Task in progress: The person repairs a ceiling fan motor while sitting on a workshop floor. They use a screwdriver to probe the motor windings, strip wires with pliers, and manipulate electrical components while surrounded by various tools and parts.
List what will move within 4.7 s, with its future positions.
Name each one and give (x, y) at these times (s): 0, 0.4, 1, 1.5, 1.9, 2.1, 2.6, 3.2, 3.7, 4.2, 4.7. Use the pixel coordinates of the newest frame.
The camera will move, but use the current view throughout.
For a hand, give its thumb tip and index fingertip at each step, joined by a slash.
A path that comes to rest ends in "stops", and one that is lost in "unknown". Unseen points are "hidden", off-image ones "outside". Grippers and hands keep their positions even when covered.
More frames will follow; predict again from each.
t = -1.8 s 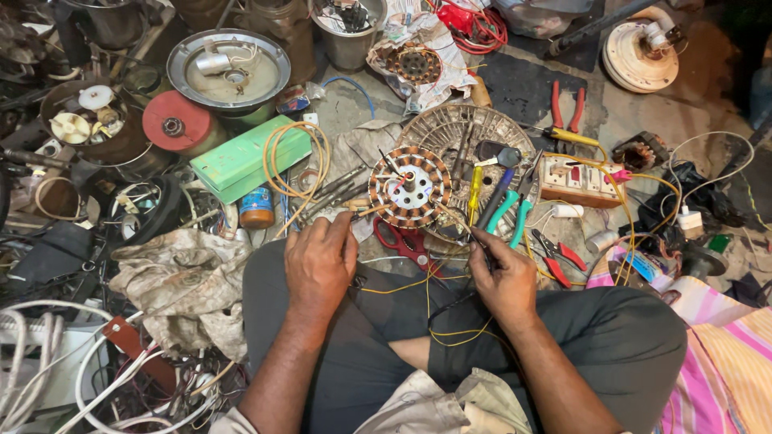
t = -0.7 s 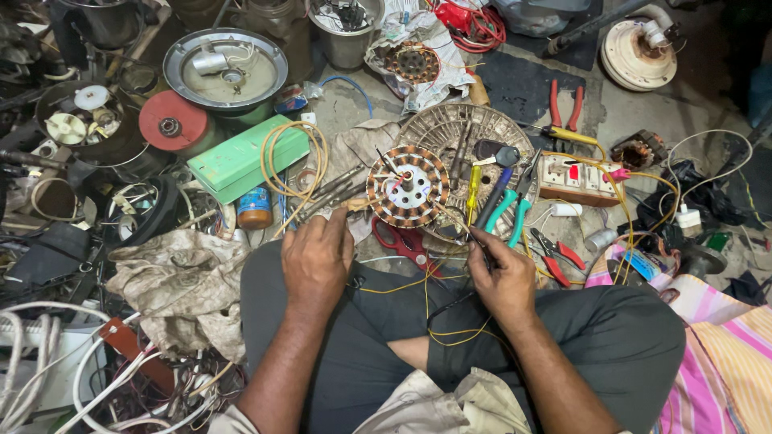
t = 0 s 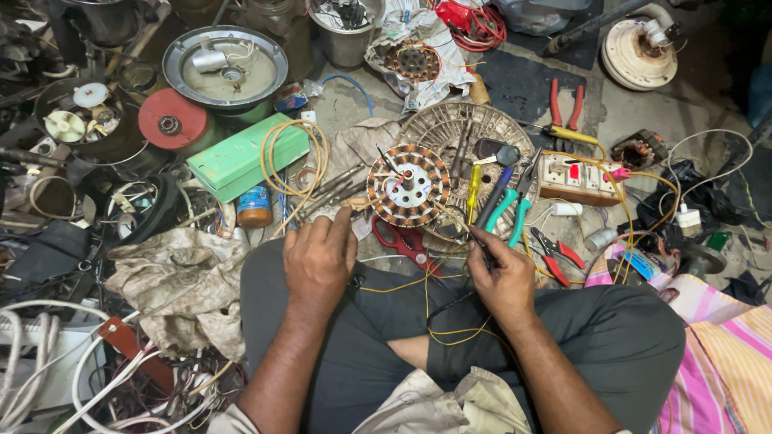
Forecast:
black test probe with tan tip: (355, 207) (356, 207) (359, 209) (360, 210) (360, 209) (359, 210) (360, 210) (358, 212) (378, 274) (306, 207) (320, 205)
black test probe with tan tip: (476, 239) (475, 238) (475, 238) (477, 239) (477, 239) (477, 238) (478, 240) (485, 242) (394, 293) (321, 209) (333, 204)
left hand: (349, 231)/(347, 207) (352, 231)/(350, 206) (356, 232)/(353, 208) (355, 232)/(352, 208) (355, 232)/(351, 208) (355, 232)/(351, 208) (355, 232)/(351, 209) (350, 233)/(346, 211) (374, 284)/(391, 284) (310, 206)/(321, 213) (340, 192)/(342, 196)
right hand: (472, 246)/(474, 229) (471, 244)/(473, 228) (471, 244)/(474, 228) (473, 244)/(476, 228) (473, 245)/(476, 228) (474, 245)/(476, 228) (474, 245)/(477, 229) (479, 246)/(483, 229) (398, 309)/(404, 299) (459, 210)/(478, 207) (544, 174)/(556, 167)

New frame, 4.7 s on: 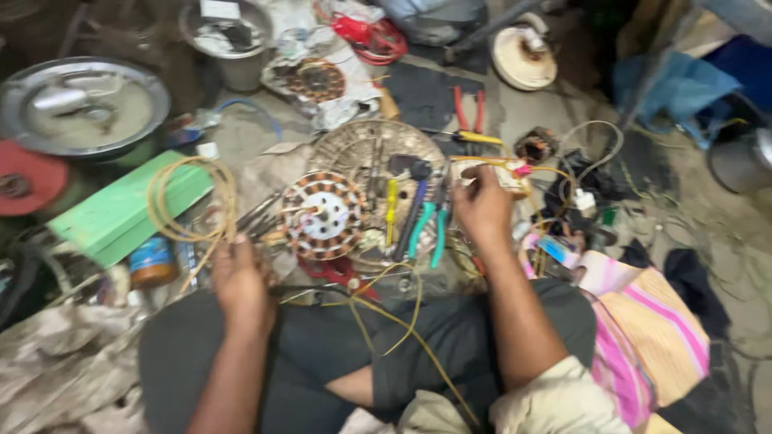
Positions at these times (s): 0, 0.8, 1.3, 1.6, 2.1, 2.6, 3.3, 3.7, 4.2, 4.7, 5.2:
yellow-handled screwdriver: (391, 205) (391, 205) (389, 212) (413, 204) (365, 249) (356, 246) stops
black test probe with tan tip: (222, 256) (246, 245) hidden hidden hidden hidden hidden hidden hidden hidden hidden
black test probe with tan tip: (238, 252) (258, 238) hidden hidden hidden hidden hidden hidden hidden hidden hidden
left hand: (245, 237)/(248, 241) (257, 242)/(239, 235) (283, 244)/(264, 232) (282, 245)/(267, 231) (289, 245)/(268, 227) (290, 245)/(271, 228) stops
right hand: (456, 187)/(466, 178) (491, 200)/(491, 177) (371, 251)/(394, 248) (396, 238)/(404, 249) (305, 250)/(311, 245) (297, 252)/(300, 249) (299, 247)/(308, 251) (301, 249)/(310, 256) (298, 250)/(309, 257) (302, 249)/(310, 254) (299, 249)/(305, 249)

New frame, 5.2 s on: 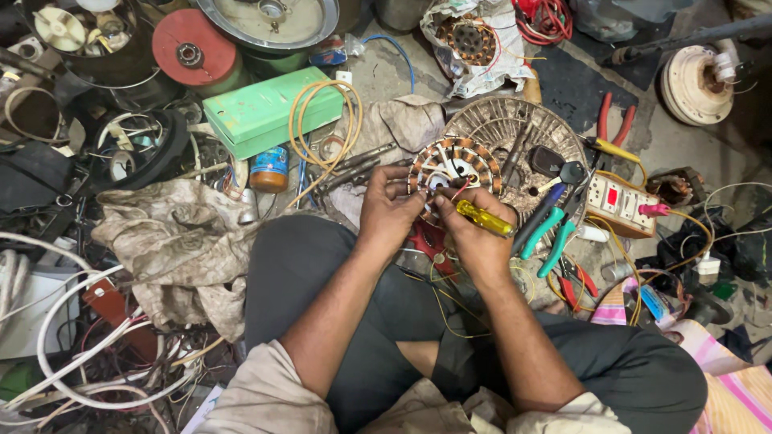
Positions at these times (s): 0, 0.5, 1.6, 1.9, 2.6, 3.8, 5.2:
yellow-handled screwdriver: (478, 216) (480, 212) (477, 214) (474, 213) (476, 208) (474, 210) (642, 250)
left hand: (424, 193)/(408, 173) (422, 195)/(407, 174) (421, 193)/(407, 174) (421, 193)/(406, 172) (420, 191)/(405, 171) (419, 193)/(405, 173) (422, 242)/(419, 224)
right hand: (441, 200)/(445, 202) (442, 198)/(449, 209) (440, 201)/(447, 210) (439, 200)/(445, 207) (438, 197)/(445, 202) (439, 198)/(445, 201) (615, 233)/(622, 223)

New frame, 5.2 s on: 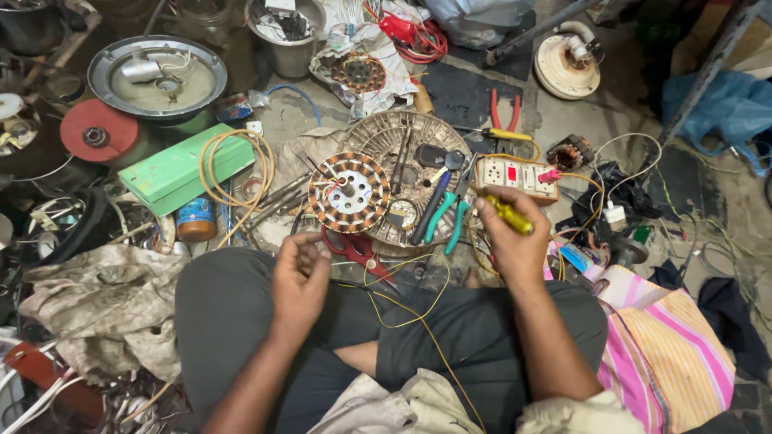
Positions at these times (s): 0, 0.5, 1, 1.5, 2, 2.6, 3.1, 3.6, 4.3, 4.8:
round fan stator with copper windings: (349, 192) (349, 192) (349, 192) (349, 192) (349, 192) (349, 192) (349, 192) (359, 185) (320, 146) (370, 167)
yellow-handled screwdriver: (507, 213) (506, 216) (508, 212) (468, 217) (483, 210) (480, 209) (410, 211) (512, 207) (507, 203) (507, 200)
small round metal tin: (402, 217) (402, 217) (402, 217) (402, 217) (402, 217) (402, 217) (402, 215) (496, 196) (491, 194) (492, 191)
left hand: (324, 252)/(318, 237) (267, 214)/(261, 196) (333, 229)/(330, 215) (404, 244)/(404, 230) (436, 262)/(437, 240) (399, 259)/(396, 252) (294, 221)/(285, 202) (365, 163)/(353, 155) (341, 127)/(325, 110) (384, 152)/(377, 136)
right hand: (480, 205)/(487, 195) (493, 199)/(505, 188) (493, 201)/(496, 204) (460, 228)/(471, 210) (475, 220)/(482, 206) (461, 217)/(470, 205) (400, 236)/(408, 194) (481, 211)/(512, 182) (477, 208)/(507, 180) (479, 203)/(509, 177)

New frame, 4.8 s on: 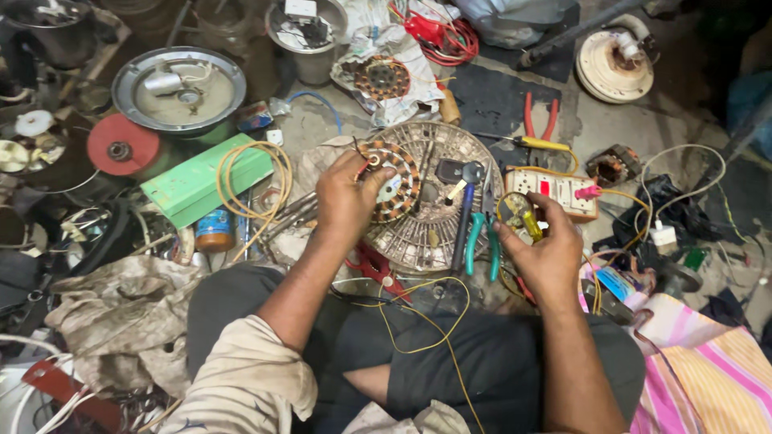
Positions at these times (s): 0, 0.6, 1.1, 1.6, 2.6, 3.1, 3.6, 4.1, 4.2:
yellow-handled screwdriver: (531, 223) (586, 219) (554, 191) (603, 278) (493, 290) (443, 323) (427, 318) (443, 304) (448, 299)
small round metal tin: (515, 210) (564, 204) (518, 173) (576, 249) (381, 278) (386, 279) (384, 283) (385, 280) (384, 274)
left hand: (391, 172)/(383, 155) (390, 167)/(381, 153) (224, 253)/(217, 239) (200, 108)/(196, 93) (348, 271)/(378, 273) (357, 274)/(379, 283) stops
right hand: (498, 226)/(533, 196) (542, 215)/(583, 201) (500, 199)/(535, 165) (549, 269)/(594, 233) (459, 270)/(447, 272) (417, 311)/(424, 295) (401, 314)/(407, 291) (416, 302)/(417, 278) (427, 299)/(432, 281)

